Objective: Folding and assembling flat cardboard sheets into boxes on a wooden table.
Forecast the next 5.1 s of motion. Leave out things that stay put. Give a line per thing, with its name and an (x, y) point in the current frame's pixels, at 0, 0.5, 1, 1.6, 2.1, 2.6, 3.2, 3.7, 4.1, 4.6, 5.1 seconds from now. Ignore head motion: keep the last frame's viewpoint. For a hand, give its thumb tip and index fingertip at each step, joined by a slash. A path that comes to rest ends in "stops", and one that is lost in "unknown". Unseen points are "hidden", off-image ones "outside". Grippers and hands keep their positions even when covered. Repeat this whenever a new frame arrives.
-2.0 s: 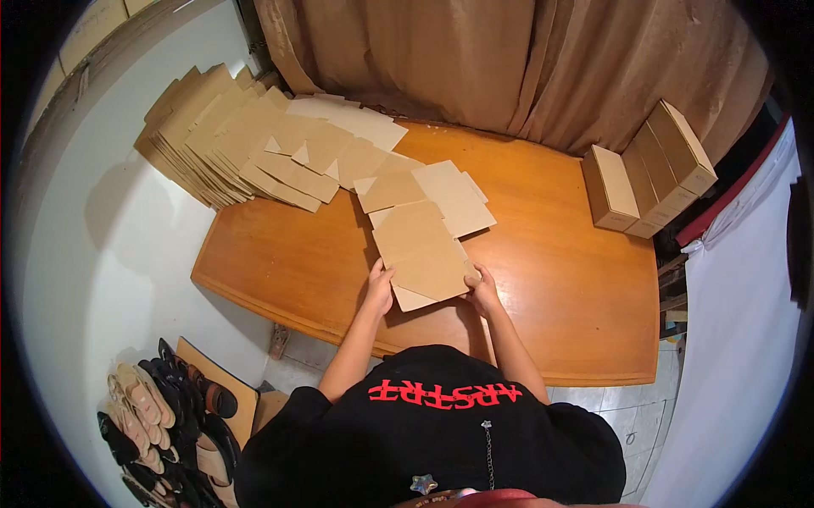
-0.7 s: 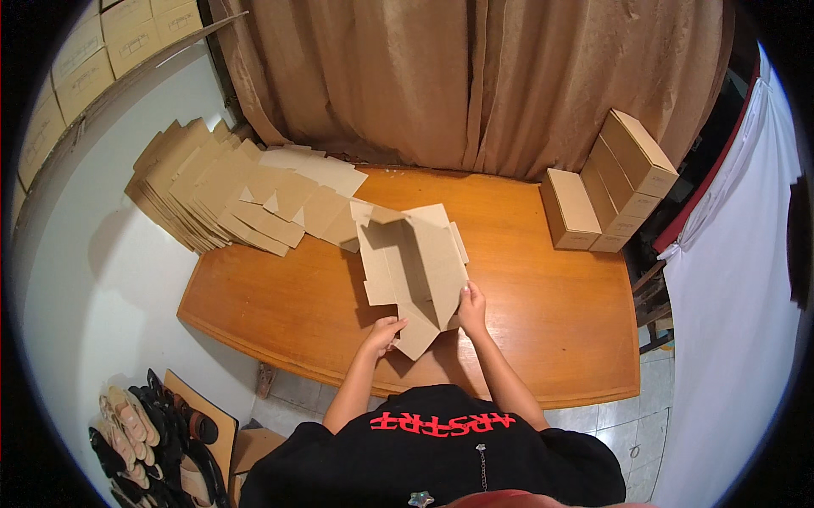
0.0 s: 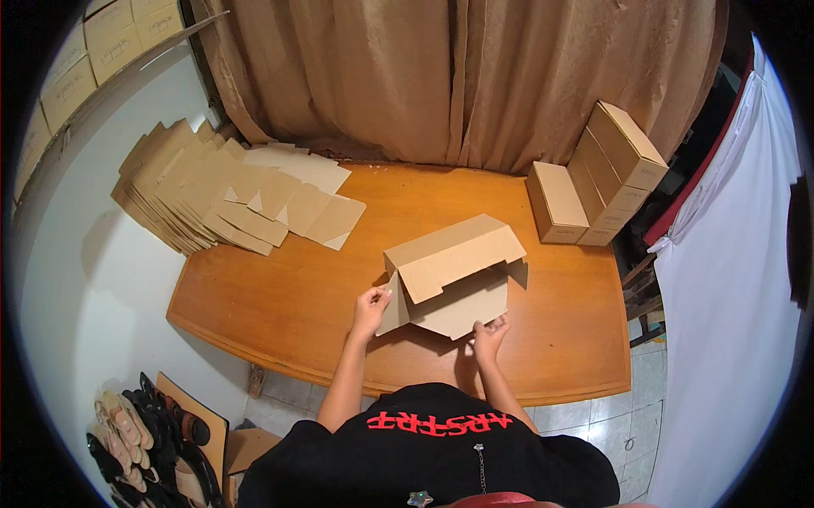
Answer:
brown cardboard folding box: (452, 273) (445, 298) (431, 295) (428, 298) (434, 296) (441, 299) (438, 305) (434, 304) (432, 300) stops
left hand: (389, 292)/(391, 298) (374, 305)/(372, 314) (359, 298)/(359, 299) (391, 329)/(373, 300) (397, 318)/(390, 275) (408, 327)/(393, 295) (420, 344)/(408, 298) (377, 301)/(355, 283) (426, 315)/(409, 289) (430, 334)/(412, 302) (417, 324)/(411, 309)
right hand: (476, 324)/(500, 314) (510, 294)/(518, 286) (495, 301)/(493, 302) (502, 301)/(518, 285) (507, 305)/(531, 297) (524, 302)/(528, 301) (474, 298)/(494, 266) (464, 304)/(496, 268) (459, 299)/(494, 266) (458, 297)/(495, 266) (483, 277)/(494, 267)

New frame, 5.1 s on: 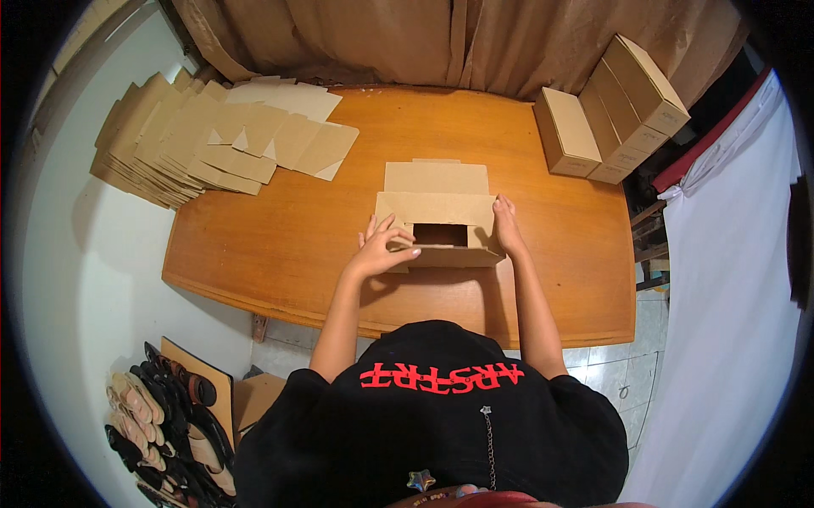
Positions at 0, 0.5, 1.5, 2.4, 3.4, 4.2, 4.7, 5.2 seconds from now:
brown cardboard folding box: (438, 226) (437, 225) (400, 176) (377, 213) (384, 223) (415, 221) (444, 216) (448, 213)
left hand: (417, 259)/(411, 242) (411, 234)/(380, 205) (391, 210)/(339, 184) (383, 253)/(378, 235) (337, 229)/(323, 212) (381, 236)/(353, 207) (407, 232)/(382, 206) (444, 234)/(394, 232)
right hand: (488, 207)/(500, 197) (468, 231)/(501, 201) (458, 207)/(477, 189) (440, 226)/(453, 217) (439, 211)/(453, 189) (451, 247)/(474, 233) (476, 257)/(493, 242) (492, 269)/(514, 210)

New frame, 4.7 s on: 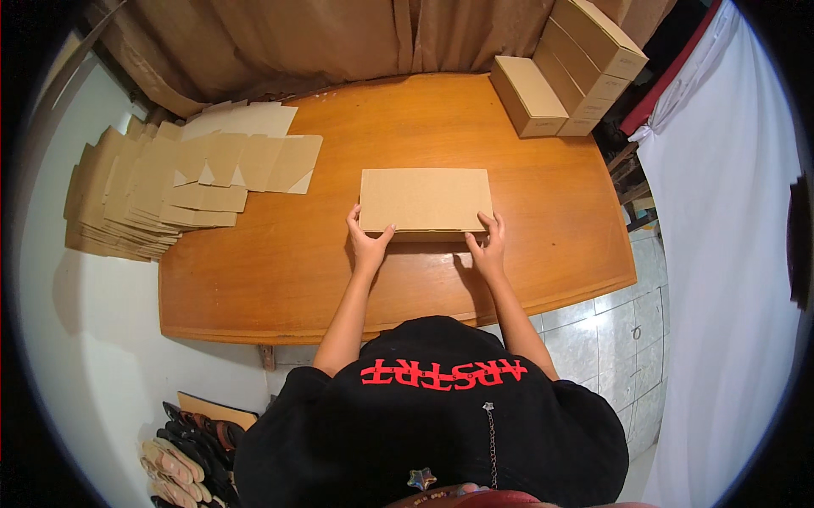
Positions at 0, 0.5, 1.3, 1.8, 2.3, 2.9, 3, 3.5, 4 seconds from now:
brown cardboard folding box: (425, 203) (428, 198) (509, 92) (538, 76) stops
left hand: (392, 227)/(361, 207) (428, 221)/(378, 230) (525, 153)/(507, 116) (538, 117)/(532, 93) (527, 130)/(513, 101) (432, 214)/(427, 201) (425, 217)/(419, 204) (335, 222)/(328, 217) (290, 219)/(285, 217)
right hand: (466, 236)/(479, 217) (484, 244)/(492, 181) (508, 153)/(543, 131) (534, 118)/(565, 101) (537, 126)/(566, 109) (509, 128)/(531, 104) (516, 119)/(537, 95) (357, 219)/(357, 187) (315, 219)/(311, 185)

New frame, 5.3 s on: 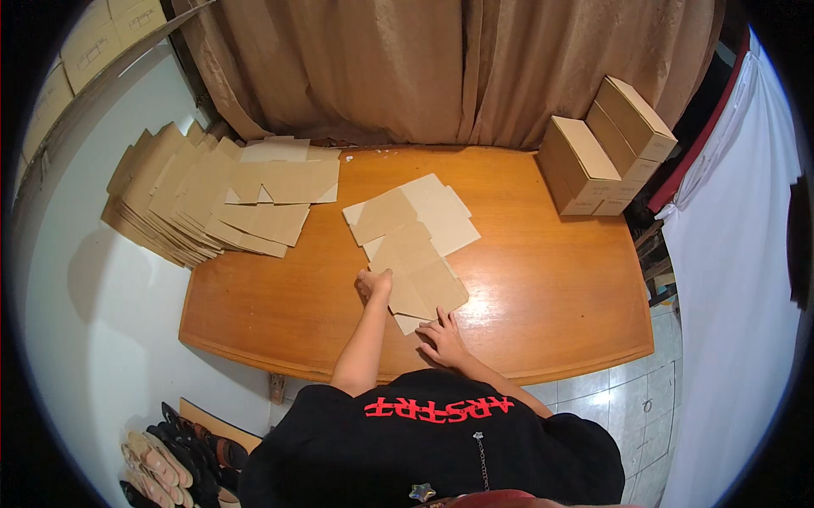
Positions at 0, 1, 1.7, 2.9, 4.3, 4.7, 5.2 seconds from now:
brown cardboard folding box: (410, 248) (509, 218) (500, 259) (486, 269) (480, 270) stops
left hand: (389, 275)/(365, 272) (480, 259)/(487, 243) (484, 299)/(484, 272) (460, 308)/(428, 256) (477, 297)/(458, 263) (478, 296)/(458, 261) (454, 286)/(433, 254)
right hand: (422, 347)/(420, 331) (520, 218)/(548, 203) (546, 262)/(553, 247) (540, 257)/(560, 228) (552, 252)/(545, 252) (509, 265)/(532, 240) (504, 270)/(536, 237)

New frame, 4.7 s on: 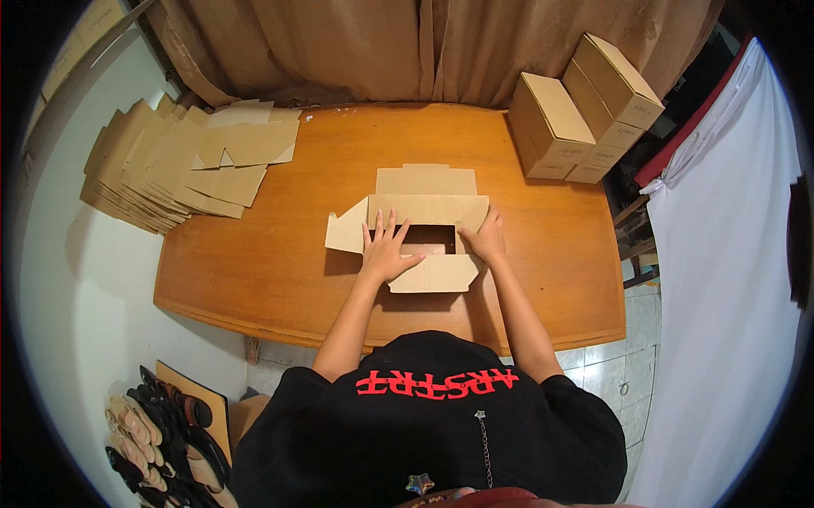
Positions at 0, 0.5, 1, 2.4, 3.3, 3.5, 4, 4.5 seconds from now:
brown cardboard folding box: (426, 231) (426, 227) (425, 226) (426, 225) (428, 223) (428, 223) (409, 196) (383, 209)
left hand: (424, 258)/(407, 220) (397, 245)/(376, 211) (409, 241)/(390, 214) (411, 275)/(404, 239) (395, 231)/(370, 213) (386, 242)/(375, 242) (394, 223)/(350, 199) (432, 265)/(444, 253)
right hand: (464, 228)/(492, 203) (459, 233)/(496, 200) (453, 230)/(482, 192) (454, 225)/(483, 195) (458, 225)/(485, 196) (464, 218)/(492, 198) (469, 215)/(486, 201) (463, 205)/(464, 208)

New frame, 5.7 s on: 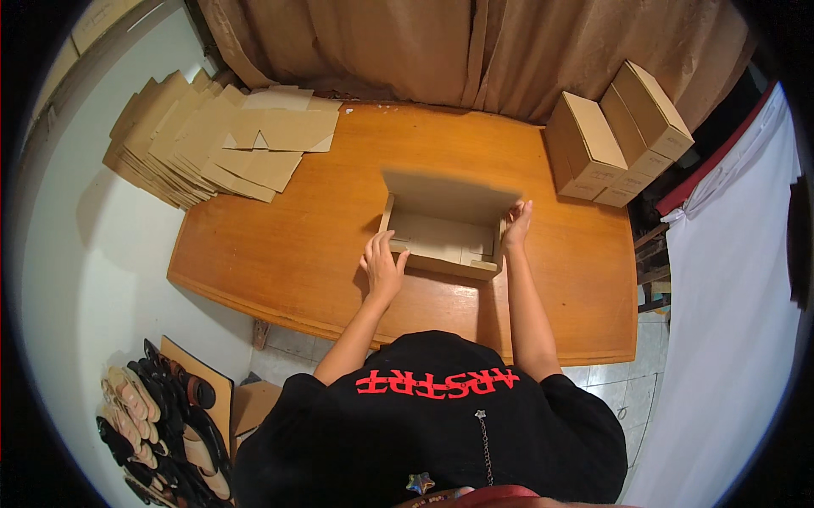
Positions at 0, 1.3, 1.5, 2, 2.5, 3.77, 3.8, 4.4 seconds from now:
brown cardboard folding box: (445, 229) (448, 227) (445, 230) (451, 218) (532, 149) (609, 114) stops
left hand: (406, 254)/(390, 234) (417, 245)/(404, 234) (410, 243)/(402, 234) (433, 221)/(388, 207) (519, 183)/(488, 153) (555, 195)/(546, 166) (555, 195)/(546, 166) (533, 210)/(525, 187)
right hand: (525, 202)/(507, 201) (473, 259)/(496, 243) (483, 262)/(503, 244) (470, 285)/(496, 233) (524, 220)/(566, 189) (583, 146)/(622, 140) (583, 146)/(622, 140) (570, 159)/(609, 151)

